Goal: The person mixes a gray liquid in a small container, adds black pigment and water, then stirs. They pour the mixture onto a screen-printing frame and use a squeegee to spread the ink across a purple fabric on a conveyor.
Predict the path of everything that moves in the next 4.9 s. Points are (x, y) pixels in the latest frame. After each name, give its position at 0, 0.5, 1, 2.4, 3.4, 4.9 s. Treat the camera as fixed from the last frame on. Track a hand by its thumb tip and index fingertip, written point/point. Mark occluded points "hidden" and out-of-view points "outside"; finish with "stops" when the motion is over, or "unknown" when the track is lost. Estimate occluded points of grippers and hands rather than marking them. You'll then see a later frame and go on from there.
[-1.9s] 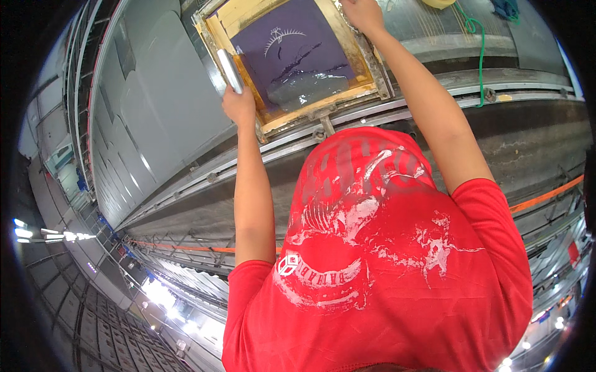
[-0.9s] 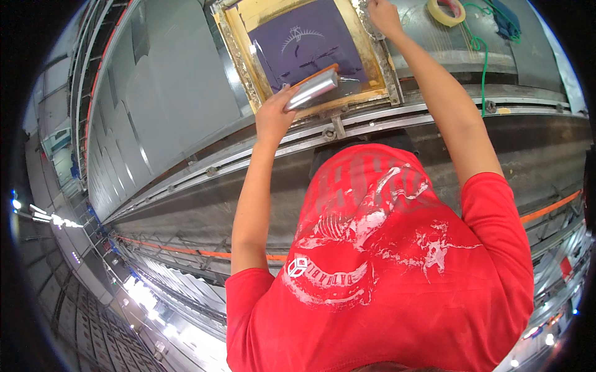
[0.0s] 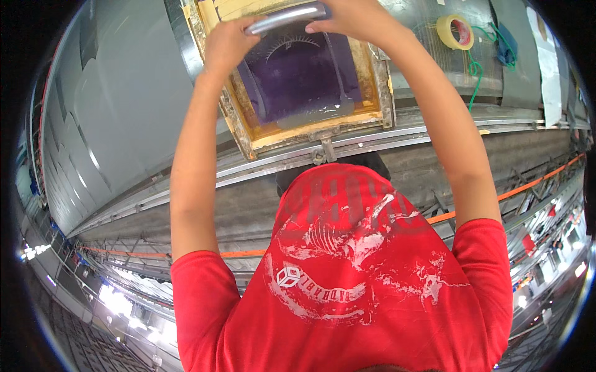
metal squeegee with orange blade: (285, 18) (302, 90) (293, 41) (201, 132) (185, 118) (193, 128)
yellow screen-printing frame with purple mesh: (294, 60) (294, 60) (294, 60) (172, 103) stops
left hand: (255, 40)/(263, 21) (281, 105)/(292, 83) (273, 61)/(278, 42) (194, 153)/(188, 134) (173, 133)/(172, 119) (185, 141)/(182, 126)
right hand: (320, 17)/outside (341, 94)/(328, 74) (334, 47)/(321, 28) (234, 42)/(236, 38) (212, 68)/(217, 52) (212, 130)/(208, 111)

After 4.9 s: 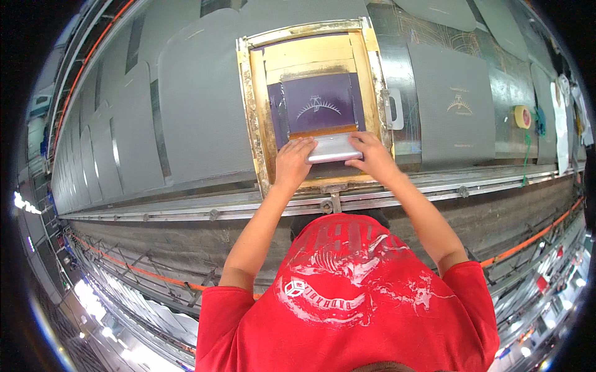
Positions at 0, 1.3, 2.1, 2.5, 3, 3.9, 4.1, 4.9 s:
metal squeegee with orange blade: (328, 146) (262, 162) (234, 103) (254, 147) (251, 98) (261, 159) (227, 167) (197, 187)
yellow screen-printing frame with purple mesh: (315, 104) (255, 122) (251, 131) (251, 131) (251, 131) (257, 119) (216, 126) (192, 139)
left hand: (307, 157)/(314, 140) (240, 177)/(246, 162) (224, 113)/(228, 95) (236, 158)/(243, 142) (232, 110)/(237, 98) (247, 174)/(247, 158) (219, 183)/(216, 167) (187, 200)/(186, 187)
right hand: (354, 154)/(354, 134) (310, 90)/(312, 88) (251, 103)/(257, 93) (280, 155)/(271, 138) (276, 101)/(270, 89) (318, 83)/(321, 79) (266, 94)/(270, 90) (227, 115)/(231, 110)

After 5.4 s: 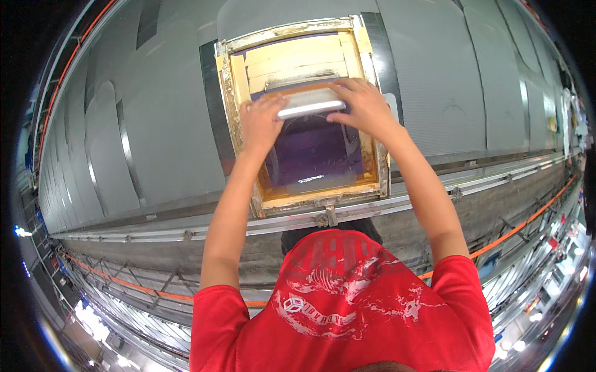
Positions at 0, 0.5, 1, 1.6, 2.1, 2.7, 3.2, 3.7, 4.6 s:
metal squeegee with orange blade: (305, 102) (314, 155) (314, 115) (323, 154) (227, 177) (188, 206) (173, 151) (180, 185) (187, 185)
yellow screen-printing frame with purple mesh: (304, 112) (304, 112) (304, 112) (310, 114) (209, 139) (179, 153) (168, 157) stops
left hand: (281, 120)/(287, 101) (292, 170)/(300, 149) (292, 131)/(299, 115) (301, 170)/(307, 151) (213, 197)/(212, 181) (178, 221)/(175, 208) (164, 165)/(162, 153) (173, 195)/(172, 183) (178, 195)/(177, 184)
right hand: (337, 111)/(336, 88) (352, 163)/(342, 144) (350, 126)/(342, 108) (389, 86)/(390, 81) (275, 102)/(277, 99) (222, 119)/(225, 114) (184, 148)/(185, 129) (203, 192)/(192, 178) (211, 178)/(207, 162)

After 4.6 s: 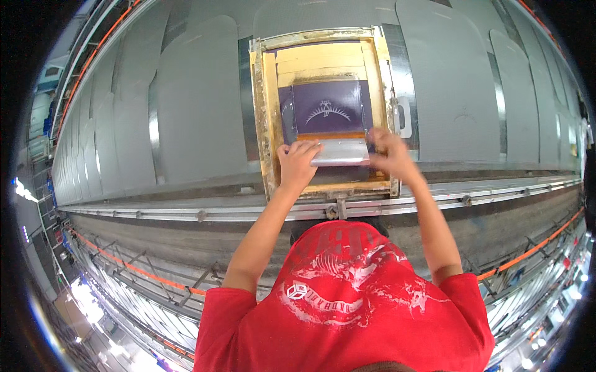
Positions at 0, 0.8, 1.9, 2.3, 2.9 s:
metal squeegee with orange blade: (334, 150) (239, 167) (201, 128) (206, 151) (208, 120)
yellow screen-printing frame with purple mesh: (325, 112) (225, 126) (196, 135) stops
left hand: (314, 161)/(321, 146) (224, 183)/(226, 166) (192, 141)/(193, 129) (195, 161)/(198, 149) (196, 129)/(199, 120)
right hand: (376, 145)/(378, 128) (290, 99)/(292, 96) (212, 130)/(213, 113) (228, 160)/(221, 146) (229, 126)/(224, 114)

